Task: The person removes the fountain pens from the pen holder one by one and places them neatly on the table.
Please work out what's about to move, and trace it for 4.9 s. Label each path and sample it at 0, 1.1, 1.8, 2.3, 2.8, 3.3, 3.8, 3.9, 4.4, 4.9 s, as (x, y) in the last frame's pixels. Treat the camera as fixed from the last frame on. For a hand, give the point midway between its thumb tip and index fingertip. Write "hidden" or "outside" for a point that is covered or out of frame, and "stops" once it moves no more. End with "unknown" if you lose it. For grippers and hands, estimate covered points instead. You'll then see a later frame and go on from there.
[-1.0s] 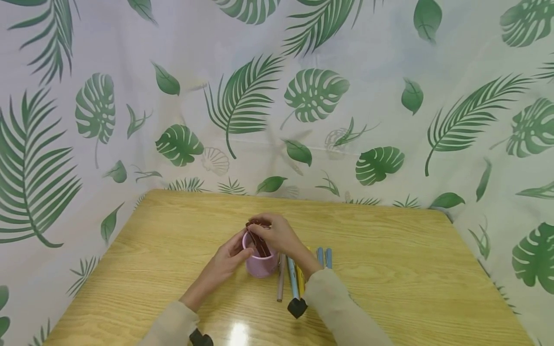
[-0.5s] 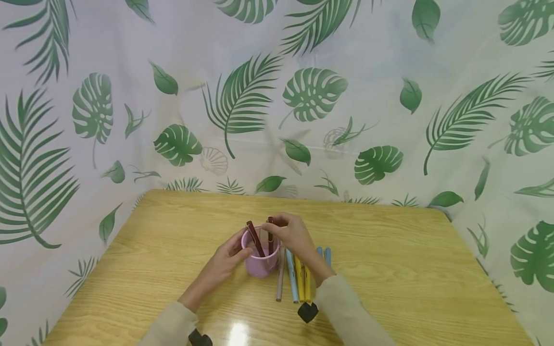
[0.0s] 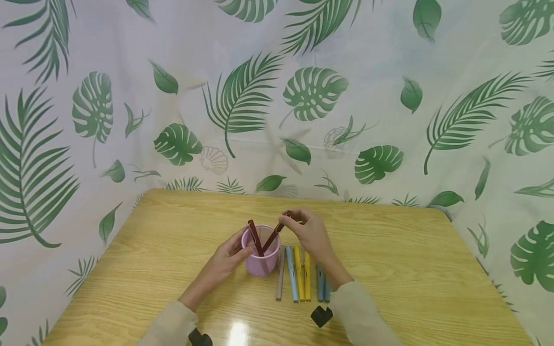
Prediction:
dark red fountain pen: (276, 232) (328, 224) (360, 237) (374, 244) (369, 250) (358, 258) (348, 268) (347, 269) (343, 274) (342, 277)
right hand: (289, 214) (342, 204) (370, 214) (382, 218) (377, 225) (366, 229) (356, 235) (353, 236) (347, 242) (344, 243)

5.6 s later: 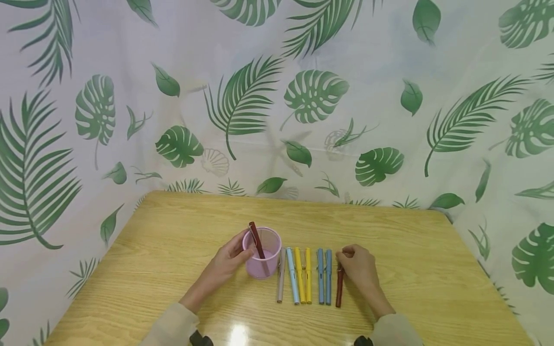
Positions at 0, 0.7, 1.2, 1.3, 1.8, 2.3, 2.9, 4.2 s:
dark red fountain pen: (257, 241) (257, 241) (257, 241) (257, 241) (257, 241) (257, 241) (257, 242) (274, 234)
right hand: (343, 246) (344, 237) (325, 226) (320, 224) (295, 220) (278, 218) (264, 222) (292, 214)

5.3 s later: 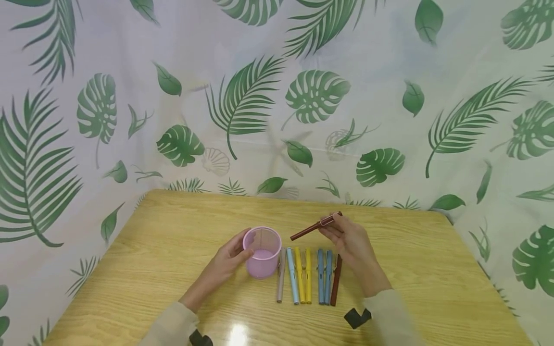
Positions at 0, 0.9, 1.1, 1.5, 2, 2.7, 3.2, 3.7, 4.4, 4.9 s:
dark red fountain pen: (316, 226) (367, 236) (371, 238) (377, 240) (371, 252) (358, 266) (354, 274) (351, 279) (348, 283) (344, 282)
right hand: (335, 211) (378, 219) (381, 220) (384, 219) (374, 225) (363, 236) (358, 242) (354, 247) stops

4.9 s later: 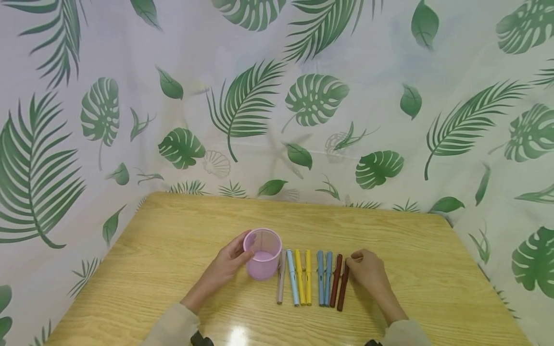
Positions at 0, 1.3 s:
right hand: (353, 251) (352, 231)

